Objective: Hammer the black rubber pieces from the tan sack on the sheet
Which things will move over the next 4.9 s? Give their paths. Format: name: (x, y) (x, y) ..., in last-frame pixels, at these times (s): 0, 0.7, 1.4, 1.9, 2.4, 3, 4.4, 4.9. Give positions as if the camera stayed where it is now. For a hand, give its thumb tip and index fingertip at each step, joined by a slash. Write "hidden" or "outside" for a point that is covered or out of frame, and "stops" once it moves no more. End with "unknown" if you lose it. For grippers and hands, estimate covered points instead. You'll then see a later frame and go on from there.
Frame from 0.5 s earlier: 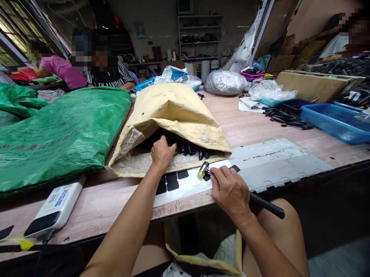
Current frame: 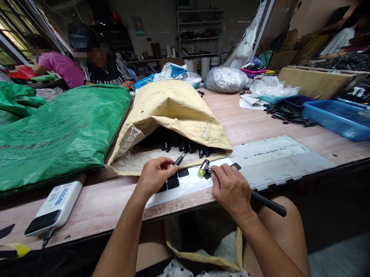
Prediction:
small mallet with yellow tip and black handle: (243, 190) (245, 188) (224, 198) (236, 194) (249, 189) (244, 184) stops
black rubber piece: (178, 161) (187, 178) (183, 179) (188, 178) (186, 173) (185, 173) hidden hidden
left hand: (177, 166)/(175, 166) (183, 184)/(185, 177) (184, 183)/(186, 181) (184, 184)/(187, 178) (182, 176)/(184, 177) (181, 172)/(180, 182) (170, 147)/(165, 149) (181, 182)/(180, 179)
right hand: (215, 175)/(212, 169) (221, 169)/(216, 163) (200, 183)/(192, 176) (212, 176)/(206, 169) (221, 171)/(216, 167) (216, 171)/(212, 166) stops

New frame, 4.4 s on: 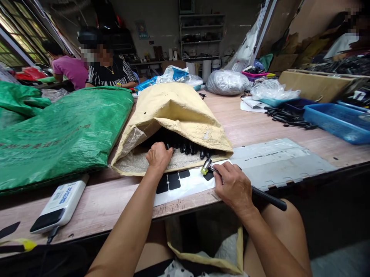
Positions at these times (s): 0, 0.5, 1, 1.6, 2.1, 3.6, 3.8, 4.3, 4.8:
small mallet with yellow tip and black handle: (245, 186) (245, 186) (239, 184) (222, 196) (233, 194) (242, 189) stops
left hand: (172, 148)/(167, 150) (183, 183)/(181, 180) (184, 184)/(185, 180) (184, 182)/(187, 180) (183, 183)/(185, 179) (203, 240)/(204, 229) (208, 244)/(209, 228) (171, 142)/(165, 143) (172, 161)/(169, 161)
right hand: (217, 173)/(214, 168) (217, 173)/(214, 168) (218, 167)/(213, 159) (199, 183)/(190, 175) (208, 178)/(200, 170) (214, 175)/(211, 170) stops

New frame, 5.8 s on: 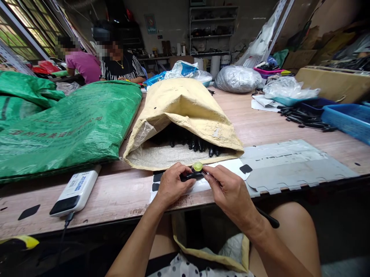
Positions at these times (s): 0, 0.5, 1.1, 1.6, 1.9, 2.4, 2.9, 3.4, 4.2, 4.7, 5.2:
small mallet with yellow tip and black handle: (236, 195) (241, 196) (257, 190) stops
black rubber piece: (193, 176) (193, 176) (193, 175) (193, 176) (195, 177) (234, 266) hidden hidden hidden hidden hidden
left hand: (193, 179)/(192, 175) (193, 179)/(192, 176) (190, 179)/(191, 173) (192, 179)/(191, 174) (196, 179)/(193, 177) (226, 249)/(220, 252) unknown
right hand: (209, 176)/(201, 168) (214, 176)/(206, 168) (226, 172)/(222, 166) (226, 171)/(223, 165) (226, 171)/(223, 165) (226, 172)/(223, 165) (226, 172)/(223, 165) (226, 172)/(223, 165) (226, 171)/(223, 165) (222, 172)/(218, 164) (193, 179)/(193, 177)

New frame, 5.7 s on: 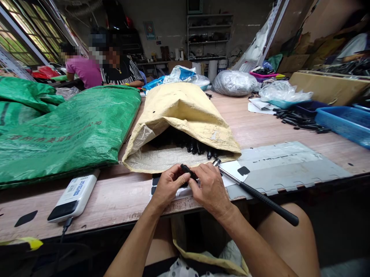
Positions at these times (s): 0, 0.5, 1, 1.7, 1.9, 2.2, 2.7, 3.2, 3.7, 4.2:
black rubber piece: (188, 172) (185, 169) (191, 176) (193, 179) (193, 179) (195, 183) (196, 184) (195, 185) (196, 180) (193, 180)
left hand: (191, 174)/(190, 172) (190, 175)/(191, 170) (188, 177)/(194, 175) (188, 182)/(195, 178) (190, 181)/(196, 179) (189, 184)/(198, 181) (189, 185)/(198, 183) (190, 185)/(198, 183) (196, 184)/(200, 178) (194, 183)/(198, 177)
right hand: (191, 177)/(189, 174) (188, 179)/(197, 178) (189, 177)/(196, 179) (194, 183)/(202, 182) (200, 183)/(204, 182) (201, 187)/(206, 188) (203, 188)/(203, 187) (200, 186)/(201, 188) (203, 182)/(201, 178) (227, 176)/(228, 176)

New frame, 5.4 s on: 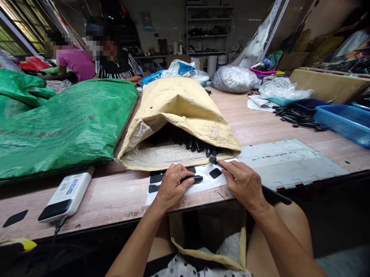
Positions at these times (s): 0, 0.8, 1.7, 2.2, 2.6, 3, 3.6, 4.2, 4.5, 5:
small mallet with yellow tip and black handle: (250, 180) (253, 173) (254, 173) (254, 173) (254, 173) (252, 174) (244, 185) (242, 188) (246, 183) (247, 179)
black rubber piece: hidden hidden hidden hidden (190, 159) (191, 175) (192, 175) (191, 176) (192, 175) (192, 173)
right hand: (229, 169)/(219, 161) (233, 169)/(221, 164) (232, 169)/(222, 164) (232, 169)/(222, 164) (231, 168)/(223, 164) (229, 169)/(224, 163) (221, 173)/(211, 162) (218, 177)/(206, 166) (223, 170)/(215, 161) (223, 171)/(215, 166)

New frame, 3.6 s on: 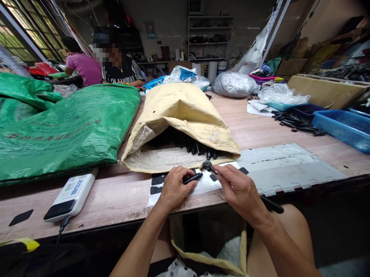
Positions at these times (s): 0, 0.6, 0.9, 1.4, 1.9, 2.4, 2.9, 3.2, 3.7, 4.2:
black rubber piece: (193, 178) (192, 178) (193, 177) (193, 175) (193, 176) (192, 179) (193, 180) (218, 217) hidden hidden
left hand: (194, 181)/(195, 176) (193, 181)/(196, 177) (194, 178)/(195, 177) (190, 170)/(187, 183) (190, 170)/(187, 183) (189, 172)/(186, 185) (191, 172)/(190, 187) (218, 219)/(217, 219) (207, 240)/(209, 228) (200, 146)/(194, 146)
right hand: (221, 175)/(212, 165) (218, 179)/(207, 168) (223, 173)/(215, 164) (223, 174)/(215, 169) (212, 178)/(209, 166) (194, 181)/(197, 182) (217, 173)/(219, 170) (218, 173)/(220, 173) stops

